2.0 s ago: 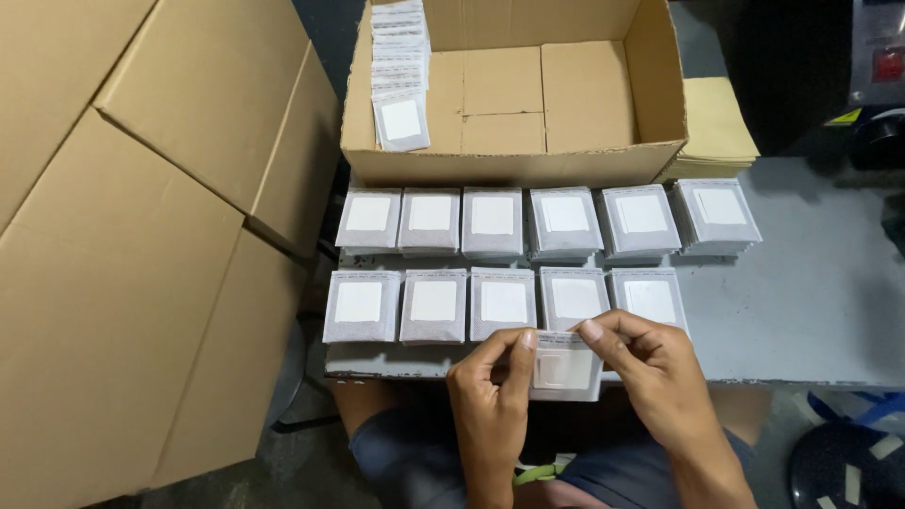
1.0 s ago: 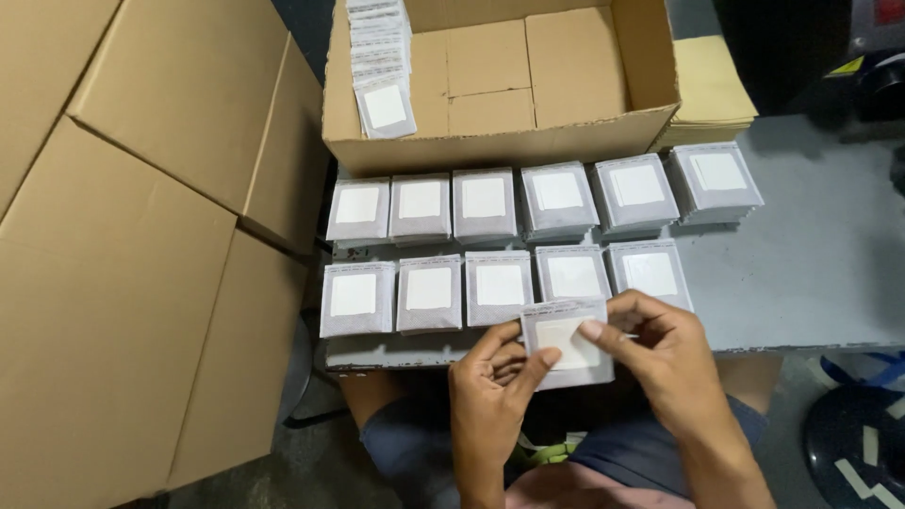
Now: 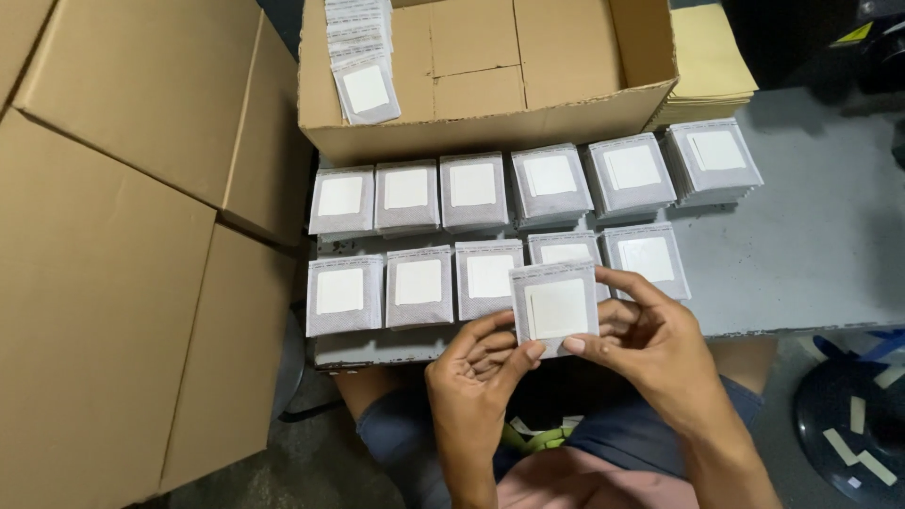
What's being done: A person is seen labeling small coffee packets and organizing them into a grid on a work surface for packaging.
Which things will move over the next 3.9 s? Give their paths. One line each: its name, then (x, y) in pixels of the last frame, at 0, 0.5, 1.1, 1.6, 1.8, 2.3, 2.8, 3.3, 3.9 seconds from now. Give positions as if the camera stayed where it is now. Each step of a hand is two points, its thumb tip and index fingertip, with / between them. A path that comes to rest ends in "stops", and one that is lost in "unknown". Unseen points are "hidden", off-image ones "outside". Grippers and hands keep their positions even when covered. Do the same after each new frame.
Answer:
white drip coffee packet: (556, 307) (545, 327) (571, 362) (566, 362) (566, 362) (576, 351) (558, 351) (550, 330) (551, 340)
left hand: (541, 346)/(515, 314) (522, 341)/(498, 314) (486, 334)/(499, 301) (551, 340)/(541, 332) (546, 335)/(544, 327) (567, 352)/(556, 329) (544, 345)/(513, 309) (538, 348)/(497, 309) (540, 353)/(500, 316)
right hand: (570, 346)/(584, 276) (590, 335)/(568, 309) (581, 358)/(583, 344) (571, 340)/(580, 298) (572, 334)/(573, 297) (574, 337)/(574, 282) (582, 347)/(581, 294) (573, 352)/(573, 329) (577, 353)/(579, 333)

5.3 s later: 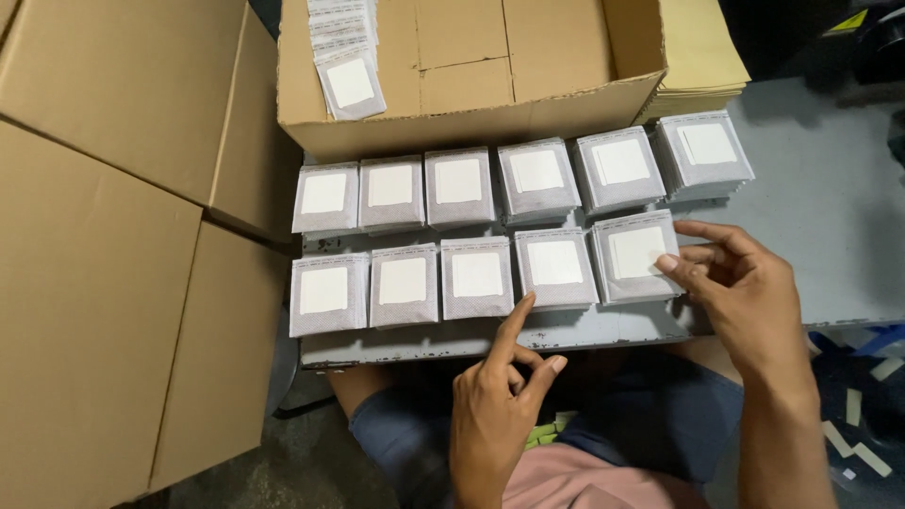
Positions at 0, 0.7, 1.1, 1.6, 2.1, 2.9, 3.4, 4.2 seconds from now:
left hand: (559, 361)/(528, 293) (564, 359)/(534, 289) (566, 358)/(535, 288) (570, 357)/(539, 288) (578, 358)/(548, 290) (494, 356)/(463, 296) (420, 238)/(368, 140) (322, 66)/(324, 49)
right hand: (663, 265)/(676, 228) (660, 266)/(670, 237) (649, 282)/(656, 245) (643, 284)/(645, 252) (728, 238)/(728, 224) (743, 233)/(752, 210) (658, 220)/(683, 128) (391, 80)/(378, 63)

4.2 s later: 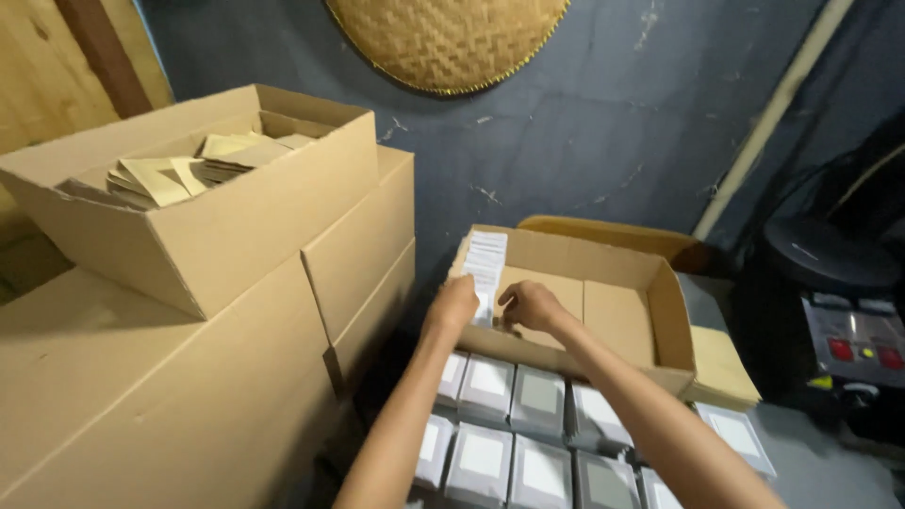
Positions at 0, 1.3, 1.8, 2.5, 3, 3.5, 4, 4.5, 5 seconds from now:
white drip coffee packet: (481, 307) hidden (504, 285) (579, 413) (585, 489) (613, 481) (612, 502) (592, 491) (590, 496)
left hand: (469, 294)/(471, 285) (477, 305)/(472, 302) (462, 293)/(462, 263) (495, 328)/(513, 345) (576, 451)/(580, 473) outside/(583, 501) (597, 503)/(588, 499) (579, 497)/(566, 493) (578, 504)/(562, 500)
right hand: (507, 316)/(501, 304) (487, 311)/(492, 307) (525, 283)/(525, 274) (604, 411)/(615, 367) (594, 460)/(600, 484) (618, 500)/(620, 477) outside/(609, 493) outside/(608, 496) outside

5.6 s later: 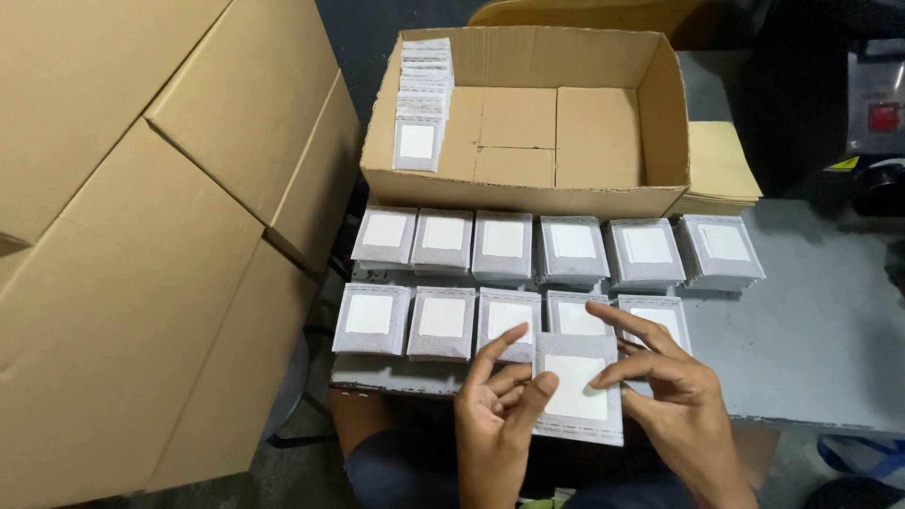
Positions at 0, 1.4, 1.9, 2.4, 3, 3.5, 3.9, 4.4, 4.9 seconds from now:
white drip coffee packet: (577, 387) (571, 403) (554, 395) (562, 394) (572, 398) (579, 398) (575, 385) (559, 377) (562, 371)
left hand: (553, 376)/(527, 327) (548, 369)/(553, 375) (533, 361)/(538, 354) (547, 370)/(544, 364) (559, 374)/(555, 392) (573, 391)/(538, 422) (570, 388)/(558, 402) (550, 369)/(546, 373) (547, 368)/(539, 375)
right hand: (608, 386)/(592, 388) (589, 359)/(612, 336) (576, 364)/(588, 329) (588, 359)/(606, 337) (580, 365)/(590, 323) (563, 360)/(570, 312) (565, 359)/(575, 306) (573, 355)/(586, 299) (570, 372)/(581, 308)

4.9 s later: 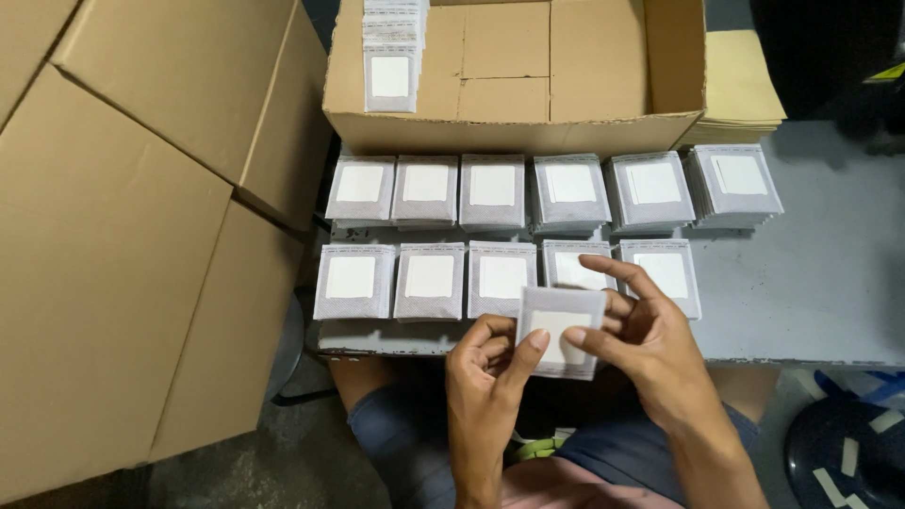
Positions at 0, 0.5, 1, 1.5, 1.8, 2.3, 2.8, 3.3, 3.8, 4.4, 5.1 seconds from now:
white drip coffee packet: (560, 334) (578, 345) (580, 327) (567, 321) (642, 286) (678, 273) (667, 275) stops
left hand: (544, 333)/(535, 338) (549, 342)/(526, 307) (562, 351)/(547, 336) (544, 343)/(528, 332) (548, 342)/(534, 327) (569, 351)/(560, 329) (575, 354)/(565, 332) (577, 353)/(569, 332) (577, 353)/(569, 332) (525, 328)/(513, 300) (362, 51)/(382, 34)
right hand: (569, 334)/(581, 262) (563, 348)/(567, 273) (567, 341)/(570, 306) (570, 351)/(573, 313) (653, 308)/(661, 287) (705, 286)/(714, 259) (700, 287)/(705, 259) (704, 287)/(719, 255) (657, 302)/(656, 274) (743, 246)/(768, 229) (451, 91)/(447, 60)

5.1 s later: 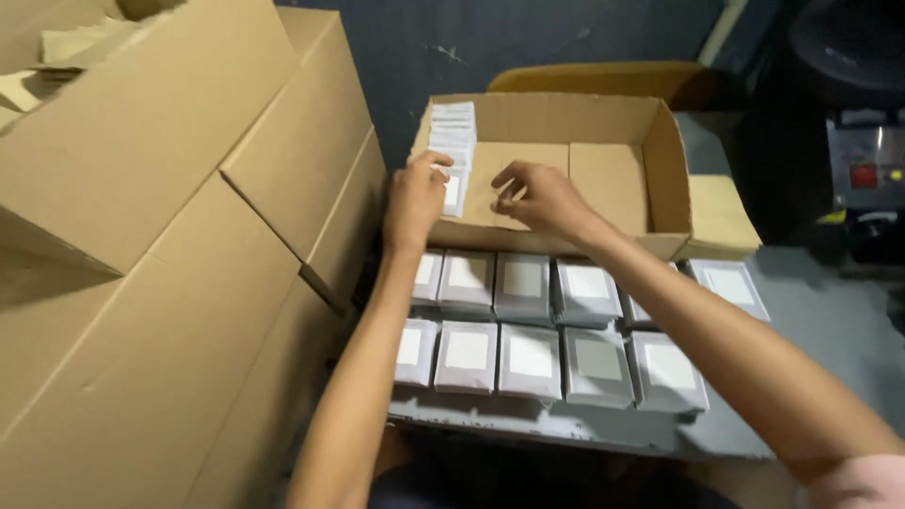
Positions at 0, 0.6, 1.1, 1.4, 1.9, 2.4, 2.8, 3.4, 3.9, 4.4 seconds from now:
white drip coffee packet: (450, 194) (448, 199) (481, 159) (512, 221) (558, 383) (594, 413) (584, 399) (605, 395) (577, 398) (621, 424)
left hand: (435, 176)/(451, 166) (421, 176)/(432, 155) (441, 152)/(441, 154) (490, 205)/(489, 220) (542, 353)/(535, 374) (577, 383)/(574, 399) (558, 372)/(560, 379) (585, 412)/(572, 393) (558, 396)/(550, 410) (556, 397)/(558, 380)
right hand: (499, 207)/(496, 185) (449, 189)/(473, 182) (490, 165)/(503, 162) (524, 237)/(535, 226) (559, 359)/(562, 362) (593, 382)/(586, 383) (601, 401)/(607, 405) (627, 392)/(620, 390) (613, 409)/(588, 413) (625, 426)/(632, 418)

